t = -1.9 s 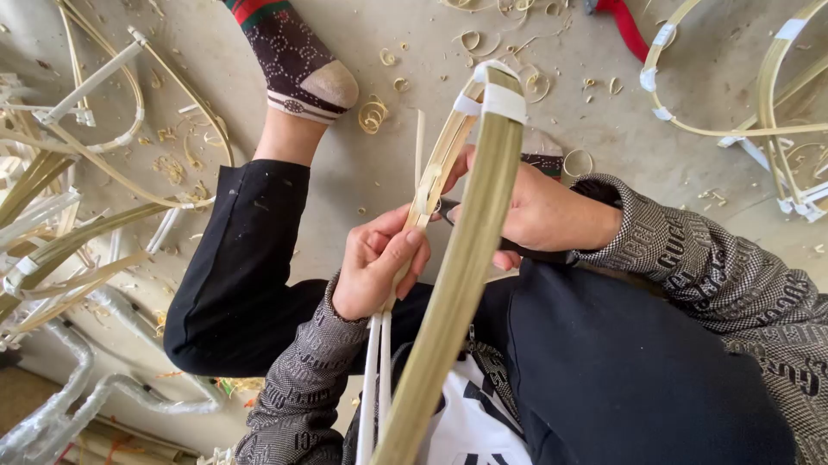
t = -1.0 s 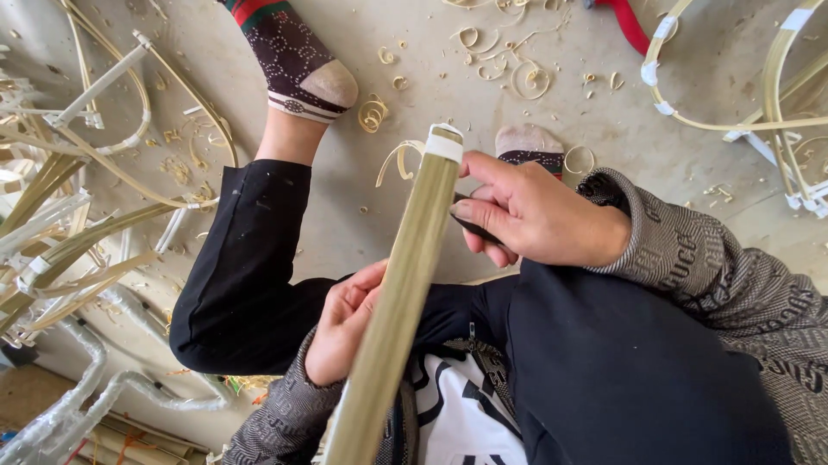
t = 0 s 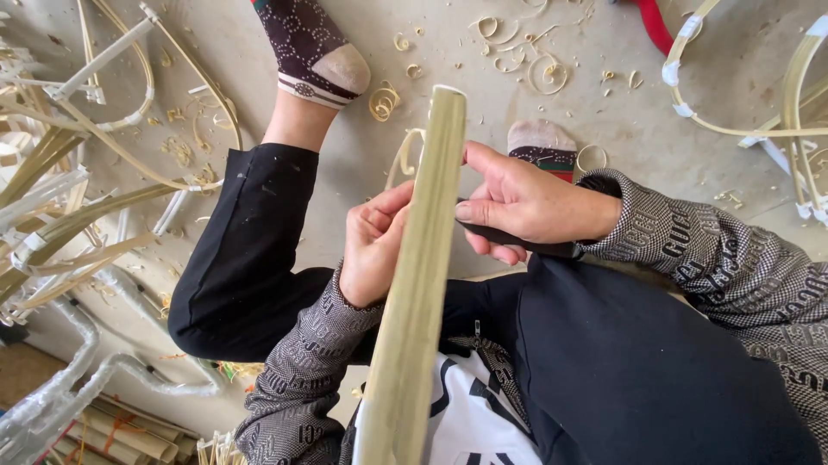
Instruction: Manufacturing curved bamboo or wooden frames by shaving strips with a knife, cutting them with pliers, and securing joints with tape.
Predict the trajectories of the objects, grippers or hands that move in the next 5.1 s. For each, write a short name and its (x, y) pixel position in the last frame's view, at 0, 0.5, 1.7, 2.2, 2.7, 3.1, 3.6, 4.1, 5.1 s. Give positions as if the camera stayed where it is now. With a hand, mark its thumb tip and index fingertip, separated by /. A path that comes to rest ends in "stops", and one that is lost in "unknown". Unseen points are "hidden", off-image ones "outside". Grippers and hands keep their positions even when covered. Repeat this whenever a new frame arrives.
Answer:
dark-bladed knife with wooden handle: (530, 244) (501, 238) hidden (470, 184) (474, 87) (553, 74) (553, 74) (553, 74) hidden
curved bamboo frame with white-taped crossbars: (417, 271) (389, 279) (365, 184) (366, 177) (307, 163) (348, 49) hidden hidden hidden
curved bamboo frame with white-taped crossbars: (748, 67) (748, 67) (748, 67) (748, 67) (748, 67) (748, 67) (748, 67) (617, 79) (422, 157)
left hand: (418, 204)/(438, 184) (423, 218)/(430, 241) (421, 195)/(434, 165) (420, 183)/(433, 150) (385, 188)/(396, 166) (338, 158)/(327, 136) (371, 171)/(352, 134) (447, 109)/(417, 46) (424, 171)/(468, 150)
right hand: (460, 208)/(429, 164) (457, 211)/(432, 195) (459, 194)/(436, 167) (462, 196)/(433, 117) (463, 90)/(452, 32) (439, 162)/(424, 131) outside (732, 36)/(733, 17) (472, 100)/(474, 86)

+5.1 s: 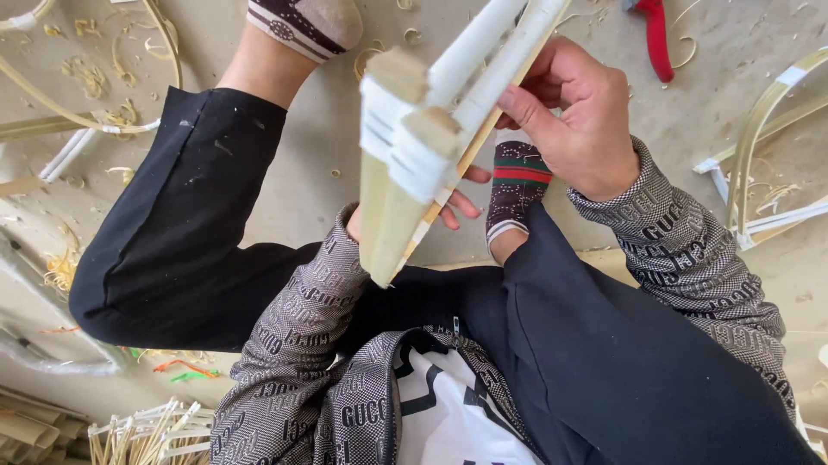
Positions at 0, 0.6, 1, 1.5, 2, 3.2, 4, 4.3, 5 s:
dark-bladed knife with wooden handle: hidden hidden (535, 40) (572, 60) (643, 227) (582, 240) (497, 226) (510, 234) (577, 257)
curved bamboo frame with white-taped crossbars: (433, 142) (475, 154) (411, 146) (417, 148) (495, 160) (474, 227) (480, 234) (483, 236) (469, 236)
left hand: (425, 158)/(469, 144) (444, 159)/(459, 157) (405, 141)/(439, 151) (423, 152)/(435, 143) (433, 158)/(447, 143) (441, 139)/(457, 146) (429, 168)/(444, 171) (431, 182)/(444, 184) (430, 191)/(443, 194)
right hand: (502, 90)/(504, 76) (467, 98)/(503, 73) (537, 75)/(557, 55) (562, 89)/(576, 65) (555, 128)/(540, 83) (480, 195)/(463, 160) (470, 202)/(458, 151) (471, 211)/(454, 165) (476, 209)/(458, 174)

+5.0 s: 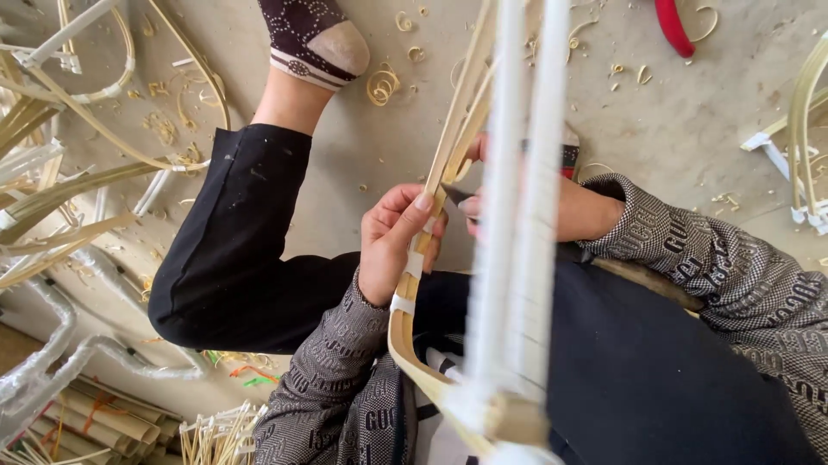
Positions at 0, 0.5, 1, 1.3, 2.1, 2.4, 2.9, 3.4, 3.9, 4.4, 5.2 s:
dark-bladed knife with wooden handle: (576, 254) (498, 239) (516, 214) (560, 250) (562, 229) (539, 244) (554, 227) (525, 206) (568, 235) (552, 245) (576, 245)
curved bamboo frame with white-taped crossbars: (466, 239) (434, 240) (444, 197) (454, 171) (410, 216) (433, 196) (418, 165) (500, 226) (462, 219) (461, 217) (483, 213)
left hand: (423, 199)/(437, 200) (412, 235)/(420, 227) (426, 248)/(435, 226) (420, 224)/(428, 211) (409, 274)/(416, 267) (410, 260)/(420, 246) (383, 224)/(391, 208) (435, 147)/(465, 148) (431, 165)/(451, 150) (429, 187)/(449, 169) (432, 177)/(453, 166)
right hand: (468, 212)/(450, 180) (468, 213)/(441, 198) (480, 166)/(458, 150) (476, 210)/(454, 188) (509, 177)/(493, 133) (471, 210)/(448, 177) (492, 177)/(467, 119) (484, 163)/(458, 126) (478, 181)/(453, 128) (478, 183)/(461, 150) (471, 186)/(454, 148)

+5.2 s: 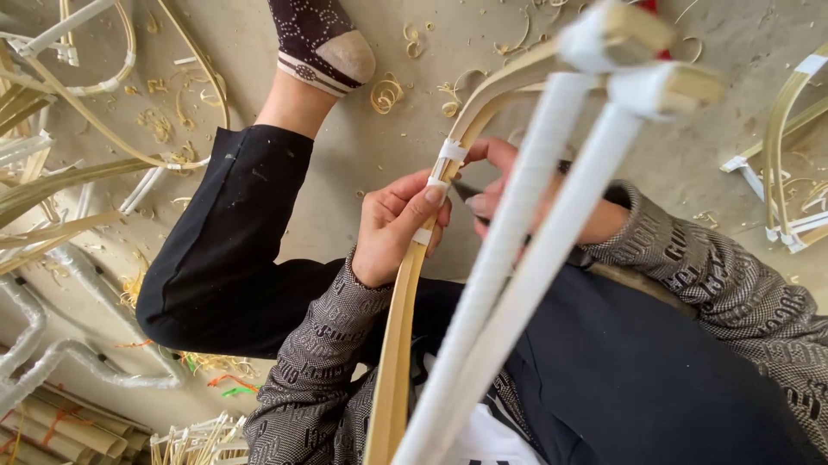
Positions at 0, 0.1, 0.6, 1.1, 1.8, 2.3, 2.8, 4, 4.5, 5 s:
dark-bladed knife with wooden handle: (576, 257) (575, 256) (575, 254) (520, 148) (566, 248) (564, 245) (548, 260) (564, 259) (565, 260) (548, 249)
curved bamboo frame with white-taped crossbars: (485, 226) (498, 220) (492, 220) (349, 178) (450, 268) (460, 278) (443, 285) (447, 289) (431, 289) (404, 269)
left hand: (436, 191)/(456, 181) (435, 184)/(454, 179) (433, 186)/(453, 175) (436, 192)/(467, 178) (443, 182)/(461, 159) (440, 182)/(461, 156) (436, 205)/(455, 178) (433, 208)/(450, 183) (431, 212)/(446, 186) (423, 223)/(443, 211)
right hand: (474, 199)/(457, 164) (467, 203)/(453, 167) (468, 202)/(453, 170) (509, 160)/(499, 129) (485, 182)/(469, 150) (489, 184)/(471, 150) (480, 208)/(457, 183) (475, 206)/(453, 179) (479, 208)/(457, 191) (481, 205)/(465, 186)

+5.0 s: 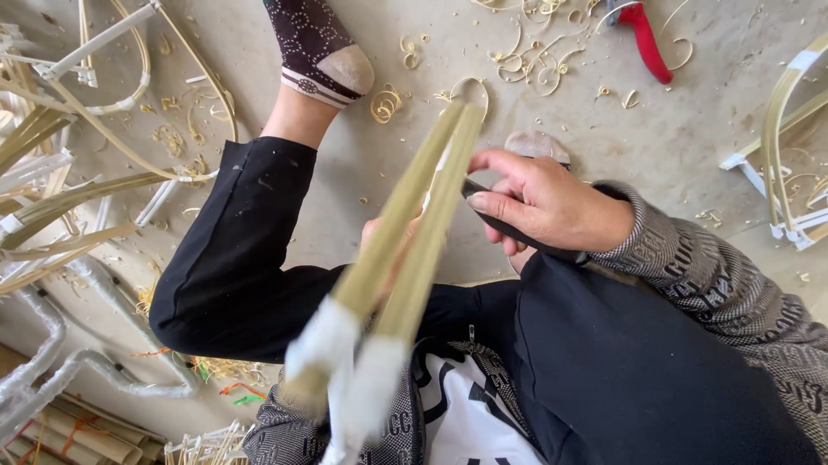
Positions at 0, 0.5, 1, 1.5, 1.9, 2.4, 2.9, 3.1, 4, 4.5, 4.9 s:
dark-bladed knife with wooden handle: (543, 243) (489, 161) (567, 204) (573, 165) (578, 162) (534, 106) (538, 108) (544, 113) (557, 102) stops
curved bamboo frame with white-taped crossbars: (401, 265) (345, 190) (397, 183) (401, 187) (414, 183) (430, 143) (448, 133) (455, 131) (442, 202) (431, 195) (431, 188)
left hand: (420, 219)/(439, 208) (431, 179)/(457, 163) (425, 141)/(449, 114) (360, 203)/(407, 185) (379, 231)/(414, 202) (356, 183)/(347, 151) (390, 239)/(351, 201) (399, 245)/(365, 211) (388, 227)/(398, 218) (421, 240)/(419, 241) (392, 220)/(396, 220)
right hand: (476, 199)/(461, 182) (481, 170)/(456, 139) (488, 133)/(466, 81) (521, 100)/(488, 59) (531, 100)/(498, 55) (517, 122)/(508, 69) (522, 79)/(516, 53) (520, 79)/(514, 59) (516, 214)/(505, 191) (465, 233)/(470, 223) (465, 219)/(455, 181)

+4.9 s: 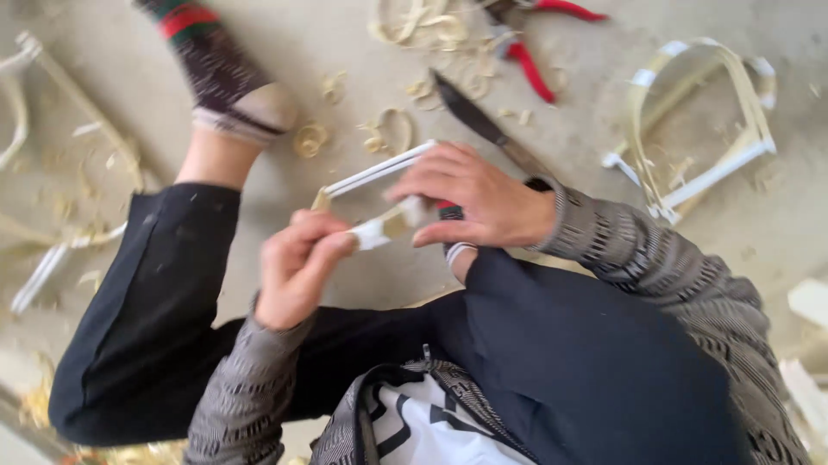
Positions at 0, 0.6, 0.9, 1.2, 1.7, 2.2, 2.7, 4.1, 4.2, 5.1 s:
dark-bladed knife with wooden handle: (492, 132) (492, 132) (492, 132) (492, 132) (492, 132) (462, 124) (495, 229) (521, 262) (520, 263) (451, 233)
curved bamboo frame with white-taped crossbars: (699, 129) (699, 129) (722, 91) (538, 68) (438, 164) (348, 185) (446, 182) (394, 235) (416, 240) (407, 187)
left hand: (346, 242)/(350, 243) (296, 224)/(263, 168) (309, 215)/(301, 171) (341, 203)/(337, 159) (362, 210)/(367, 168) (363, 238)/(385, 192) (369, 225)/(388, 190) (380, 246)/(387, 218) (377, 237)/(388, 209) (285, 196)/(280, 148)

